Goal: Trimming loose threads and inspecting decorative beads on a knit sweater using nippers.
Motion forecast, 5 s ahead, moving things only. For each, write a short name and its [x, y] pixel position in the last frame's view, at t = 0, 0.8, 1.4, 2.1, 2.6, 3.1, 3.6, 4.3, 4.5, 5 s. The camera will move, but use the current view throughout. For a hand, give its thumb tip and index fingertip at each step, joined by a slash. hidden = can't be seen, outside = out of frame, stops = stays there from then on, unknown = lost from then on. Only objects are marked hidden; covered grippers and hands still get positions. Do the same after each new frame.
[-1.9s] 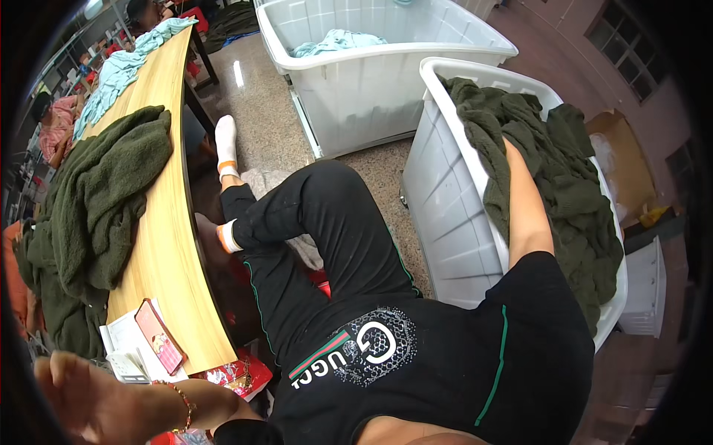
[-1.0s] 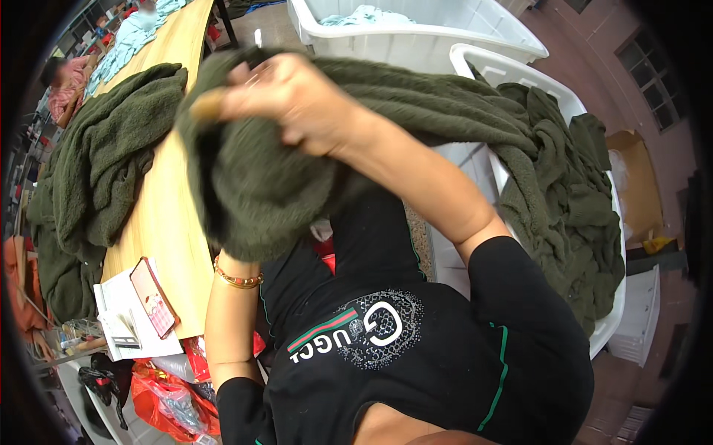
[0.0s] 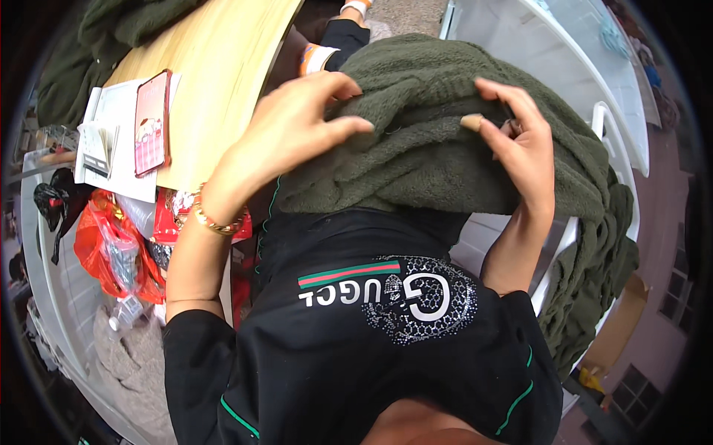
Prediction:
dark green knit sweater with beads: [429, 133] [414, 122] [424, 129] [404, 140] [406, 133] [407, 133] [407, 128] stops
black thread nippers: [509, 115] [510, 55] [505, 47] [440, 65] [486, 54] [516, 47] [524, 48] [519, 45] stops
left hand: [360, 117]/[351, 93] [363, 84]/[359, 44] [371, 79]/[381, 72] [366, 70]/[380, 74] [346, 76]/[368, 81] [323, 98]/[345, 94] [322, 114]/[337, 103] [296, 94]/[304, 87] [308, 98]/[314, 86] [318, 89]/[325, 84]
right hand: [485, 120]/[479, 83] [475, 47]/[468, 42] [479, 47]/[471, 48] [410, 76]/[400, 66] [456, 56]/[446, 50] [501, 45]/[488, 38] [513, 41]/[501, 29] [498, 37]/[490, 35] stops

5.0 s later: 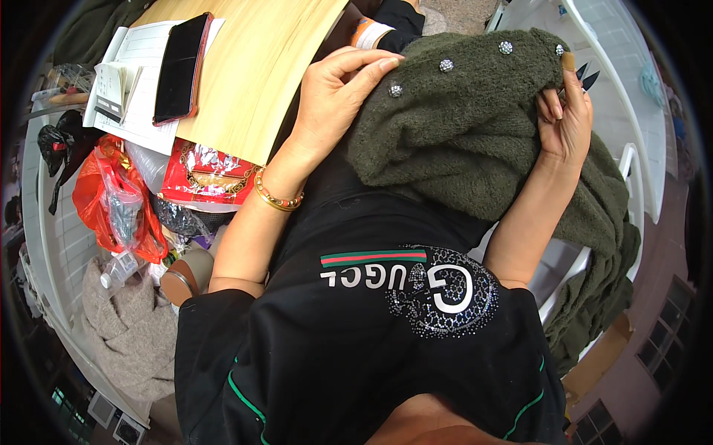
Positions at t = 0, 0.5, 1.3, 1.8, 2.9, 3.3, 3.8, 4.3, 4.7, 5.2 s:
dark green knit sweater with beads: [468, 125] [464, 122] [441, 147] [436, 154] [453, 135] [453, 136] [453, 137] [446, 136] [422, 159] [408, 152]
black thread nippers: [585, 79] [584, 65] [397, 89] [394, 101] [487, 78] [488, 81] [488, 82] [471, 92] [400, 109] [392, 88]
left hand: [389, 65]/[396, 61] [350, 50]/[358, 47] [358, 43]/[364, 30] [360, 49]/[366, 39] [367, 101]/[372, 88] [383, 125]/[391, 96] [370, 123]/[376, 105] [356, 93]/[351, 90] [346, 69]/[349, 65] [345, 65]/[342, 61]
right hand: [571, 66]/[559, 60] [563, 50]/[555, 41] [407, 108]/[386, 77] [408, 114]/[382, 90] [486, 92]/[481, 66] [487, 95]/[485, 69] [488, 95]/[487, 67] [471, 107]/[466, 77] [418, 125]/[399, 86] [410, 103]/[395, 69]

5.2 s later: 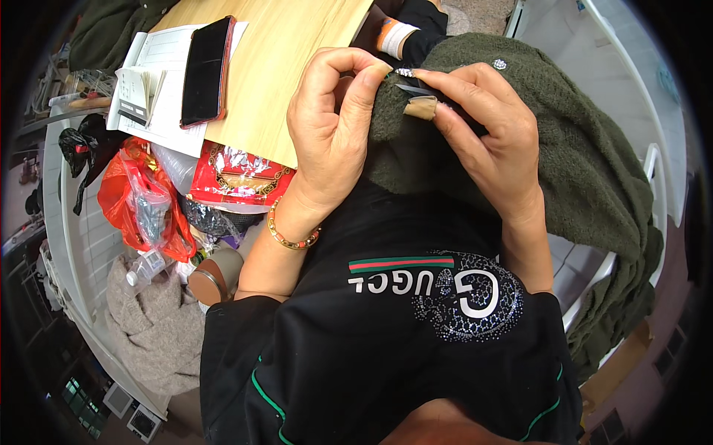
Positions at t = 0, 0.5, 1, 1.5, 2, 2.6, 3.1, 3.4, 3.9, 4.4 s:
dark green knit sweater with beads: [440, 156] [442, 152] [524, 96] [514, 137] [520, 148] [554, 126] [628, 90] outside outside outside
dark green knit sweater with beads: hidden hidden hidden hidden hidden hidden hidden hidden [644, 302] [626, 305]
black thread nippers: [423, 92] [418, 88] [450, 117] [587, 130] [608, 145] hidden hidden hidden [641, 85] [653, 260]
left hand: [376, 69]/[373, 65] [381, 76]/[376, 74] [411, 133]/[408, 125] [421, 195]/[425, 183] [463, 178]/[464, 98] outside unknown
right hand: [442, 107]/[426, 72] [439, 104]/[424, 72] [477, 130]/[466, 101] [571, 125]/[584, 112] [573, 129]/[584, 126] [673, 180]/[669, 198] unknown

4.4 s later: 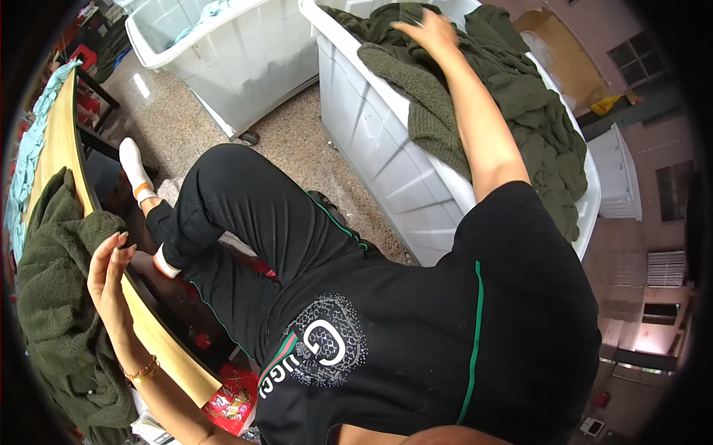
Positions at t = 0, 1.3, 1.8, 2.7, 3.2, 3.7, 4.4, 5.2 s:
dark green knit sweater with beads: [440, 78] hidden [222, 200] [174, 308] [166, 301] [160, 282] [169, 289] [158, 314]
black thread nippers: [413, 20] hidden hidden hidden [147, 171] [167, 153] [139, 202] [144, 162]
left hand: [114, 255]/[115, 236] [440, 101]/[413, 71] [125, 236]/[141, 209] [158, 273]/[157, 250] [165, 291]/[159, 272] [147, 299]/[149, 289] [138, 304]/[149, 291] [148, 322]/[148, 307]

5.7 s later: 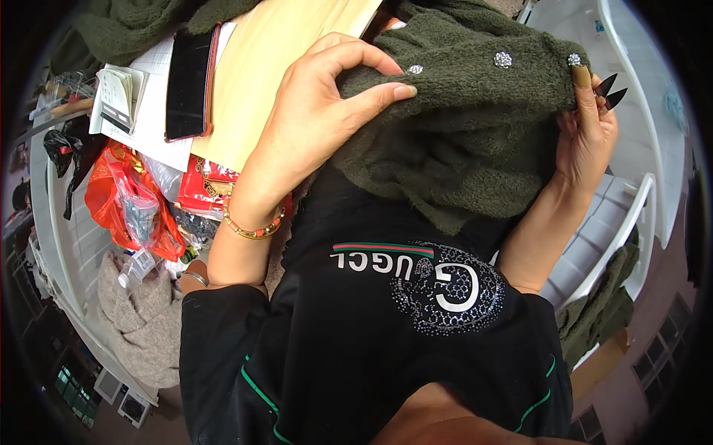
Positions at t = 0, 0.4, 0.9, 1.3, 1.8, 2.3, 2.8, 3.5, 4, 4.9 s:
dark green knit sweater with beads: [462, 122] [466, 119] [460, 121] [447, 140] [445, 137] [443, 142] [443, 122] [458, 132] [474, 132] [485, 138]
black thread nippers: [608, 95] [610, 98] [499, 75] [429, 79] [421, 74] [415, 71] [506, 72] [521, 77] [489, 128] [444, 198]
left hand: [396, 89]/[390, 76] [398, 85]/[394, 77] [374, 37]/[371, 33] [372, 33]/[365, 27] [394, 38]/[387, 28] [395, 36]/[391, 31] [397, 49]/[417, 52] [404, 95]/[415, 67] [409, 84]/[418, 78] [423, 87]/[422, 62]
right hand: [582, 75]/[577, 65] [587, 86]/[582, 72] [491, 79]/[497, 48] [436, 95]/[427, 60] [439, 92]/[428, 62] [433, 89]/[427, 64] [469, 83]/[461, 65] [495, 81]/[485, 66] [481, 135]/[468, 110] [461, 195]/[437, 170]

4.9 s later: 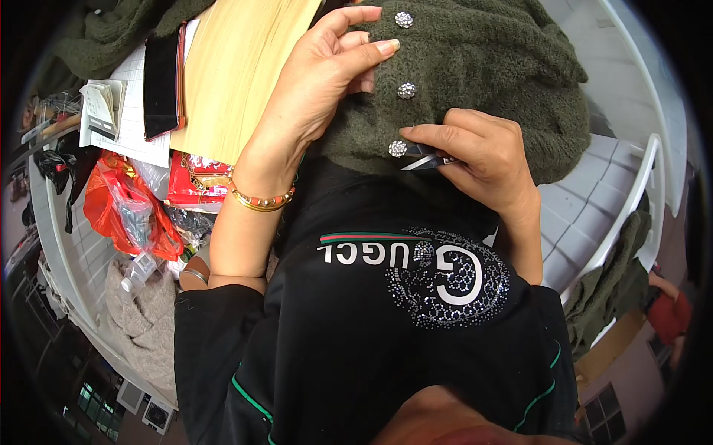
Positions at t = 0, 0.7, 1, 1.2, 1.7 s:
dark green knit sweater with beads: [462, 89] [468, 78] [503, 160] outside hidden
black thread nippers: [426, 159] [636, 82] hidden hidden [629, 41]
left hand: [384, 43]/[384, 22] outside unknown
right hand: [446, 156]/[411, 128] [606, 59]/[607, 63] unknown

